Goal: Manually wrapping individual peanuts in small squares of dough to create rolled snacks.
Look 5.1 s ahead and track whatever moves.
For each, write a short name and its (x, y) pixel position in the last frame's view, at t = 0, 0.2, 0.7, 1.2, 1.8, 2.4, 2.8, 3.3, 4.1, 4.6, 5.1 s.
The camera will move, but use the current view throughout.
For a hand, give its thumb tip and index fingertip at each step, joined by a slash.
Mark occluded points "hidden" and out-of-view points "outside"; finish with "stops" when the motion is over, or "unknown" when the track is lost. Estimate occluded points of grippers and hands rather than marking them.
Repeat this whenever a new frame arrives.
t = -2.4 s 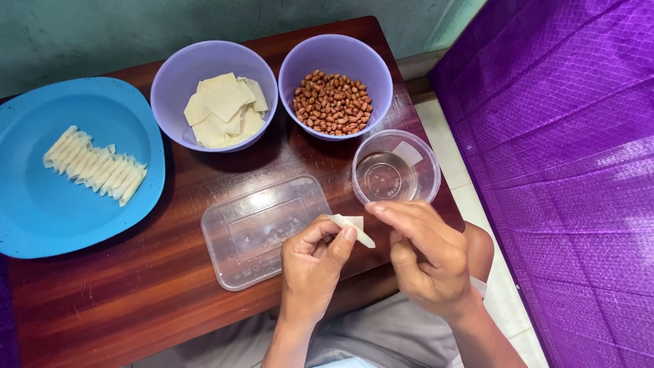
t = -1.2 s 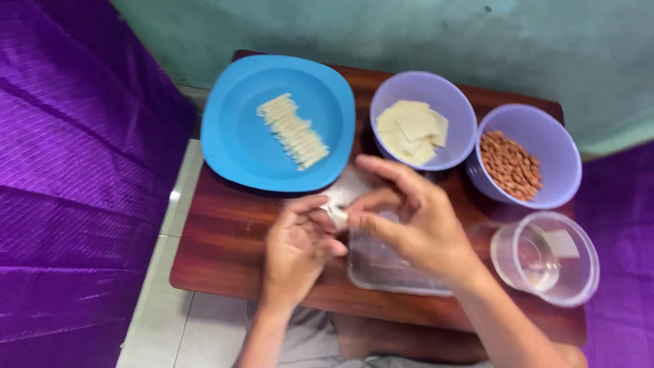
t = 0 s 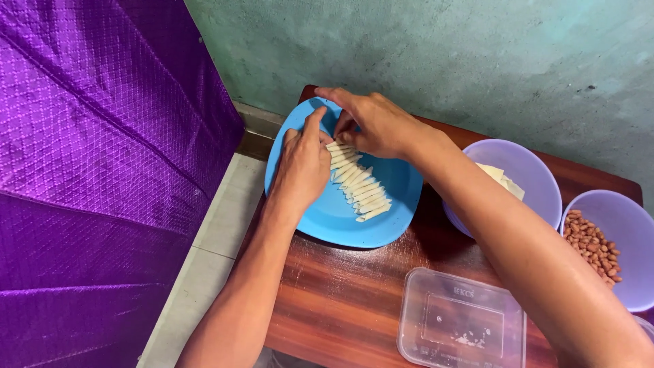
left hand: (320, 151)/(325, 113) (320, 151)/(324, 112) (336, 182)/(322, 114) (334, 177)/(314, 102) (335, 177)/(314, 103) (345, 178)/(322, 108) (369, 181)/(342, 100) (497, 224)/(504, 215) (494, 217)/(489, 209) (523, 240)/(515, 231) (523, 232)/(529, 212)
right hand: (348, 138)/(318, 93) (347, 137)/(319, 92) (347, 135)/(318, 93) (350, 135)/(318, 100) (351, 129)/(319, 98) (372, 135)/(336, 100) (496, 168)/(478, 116) outside/(651, 300) (619, 364)/(617, 323) (568, 264)/(586, 221) (542, 243)/(597, 207)

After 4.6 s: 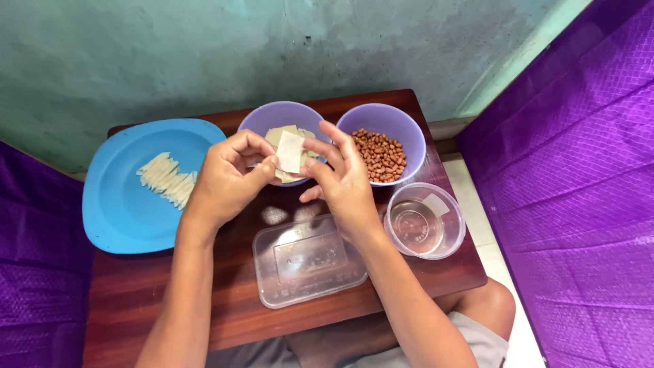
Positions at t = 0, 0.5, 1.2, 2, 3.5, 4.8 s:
small square dough wrapper: (290, 151) (288, 160) (291, 157) (296, 166) (303, 219) (315, 266)
left hand: (279, 161)/(273, 158) (268, 155)/(264, 139) (277, 154)/(276, 149) (272, 161)/(269, 167) (277, 212)/(279, 191) (302, 281)/(299, 267)
right hand: (311, 162)/(325, 124) (290, 156)/(318, 111) (291, 162)/(311, 119) (295, 156)/(309, 129) (302, 219)/(311, 170) (327, 266)/(326, 230)

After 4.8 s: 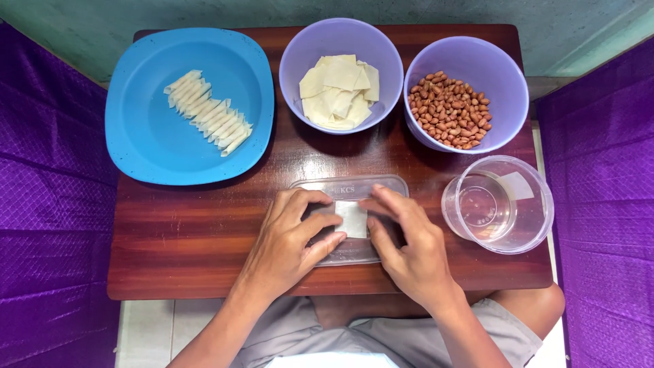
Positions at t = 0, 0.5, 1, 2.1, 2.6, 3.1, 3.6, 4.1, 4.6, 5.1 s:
left hand: (341, 238)/(338, 223) (357, 217)/(361, 202) (441, 141)/(442, 138) (429, 143)/(459, 117) (435, 144)/(460, 117) (368, 198)/(370, 184) (352, 248)/(347, 228) (355, 255)/(349, 215) (349, 249)/(349, 215) (357, 246)/(349, 223)
right hand: (371, 227)/(378, 186) (404, 222)/(399, 235) (463, 233)/(456, 220) (464, 116)/(452, 110) (498, 99)/(471, 95) (410, 227)/(394, 214) (405, 231)/(386, 222) (414, 229)/(395, 218) (407, 224)/(392, 216) (390, 231)/(389, 220)

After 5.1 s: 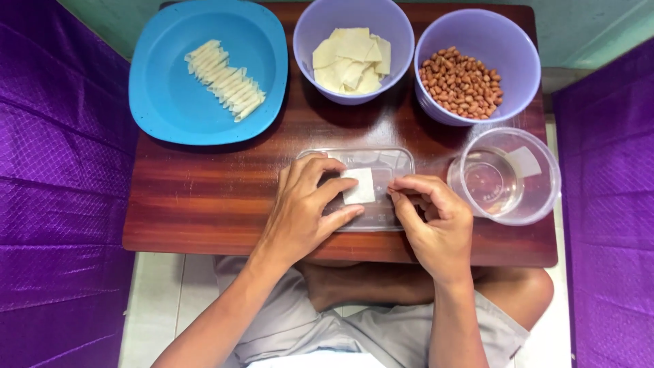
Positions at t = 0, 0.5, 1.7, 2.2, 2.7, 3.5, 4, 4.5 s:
single peanut: (391, 190) (371, 198) hidden hidden hidden hidden hidden hidden
left hand: (361, 208)/(355, 185) (352, 201)/(349, 198) (350, 198)/(350, 195) (348, 201)/(348, 199) (348, 203)/(350, 199) (350, 207)/(351, 201) (353, 212)/(350, 204) (359, 215)/(355, 205)
right hand: (394, 194)/(394, 183) (374, 199)/(374, 190) (365, 203)/(355, 178) (360, 209)/(354, 179) (364, 201)/(353, 178) (368, 205)/(353, 186) (364, 205)/(355, 178) (366, 203)/(357, 178)

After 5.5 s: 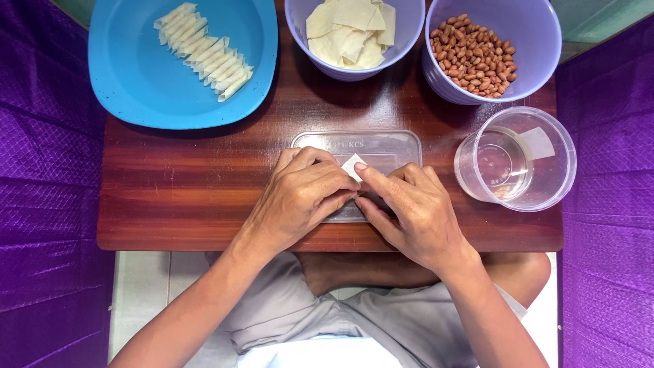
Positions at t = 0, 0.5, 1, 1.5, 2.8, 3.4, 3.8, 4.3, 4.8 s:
left hand: (351, 193)/(351, 189) (356, 200)/(357, 190) (351, 193)/(366, 156) (353, 195)/(346, 194) (351, 196)/(351, 189) stops
right hand: (364, 195)/(357, 163) (366, 194)/(358, 165) (366, 193)/(364, 152) (366, 194)/(366, 152) (364, 194)/(360, 158) (365, 188)/(363, 154) (368, 191)/(358, 156) (368, 183)/(363, 143) (365, 185)/(359, 148)

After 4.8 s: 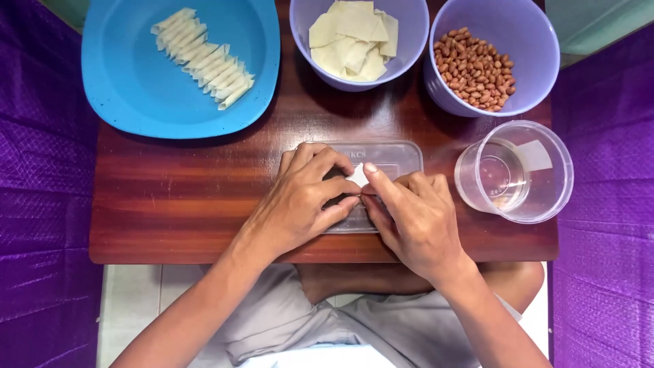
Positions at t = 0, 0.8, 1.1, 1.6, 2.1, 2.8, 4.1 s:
small square dough wrapper: (358, 178) (359, 180) (359, 181) (355, 185) (371, 196) (362, 197) (356, 197)
left hand: (355, 202)/(354, 196) (357, 199)/(354, 194) (357, 198)/(355, 191) (350, 184)/(352, 179) (361, 200)/(388, 202) (334, 150)/(342, 143) (355, 185)/(353, 159)
right hand: (370, 194)/(365, 158) (370, 198)/(364, 161) (375, 196)/(364, 164) (373, 190)/(361, 157) (381, 206)/(389, 196) (383, 201)/(373, 178) (377, 197)/(355, 170)

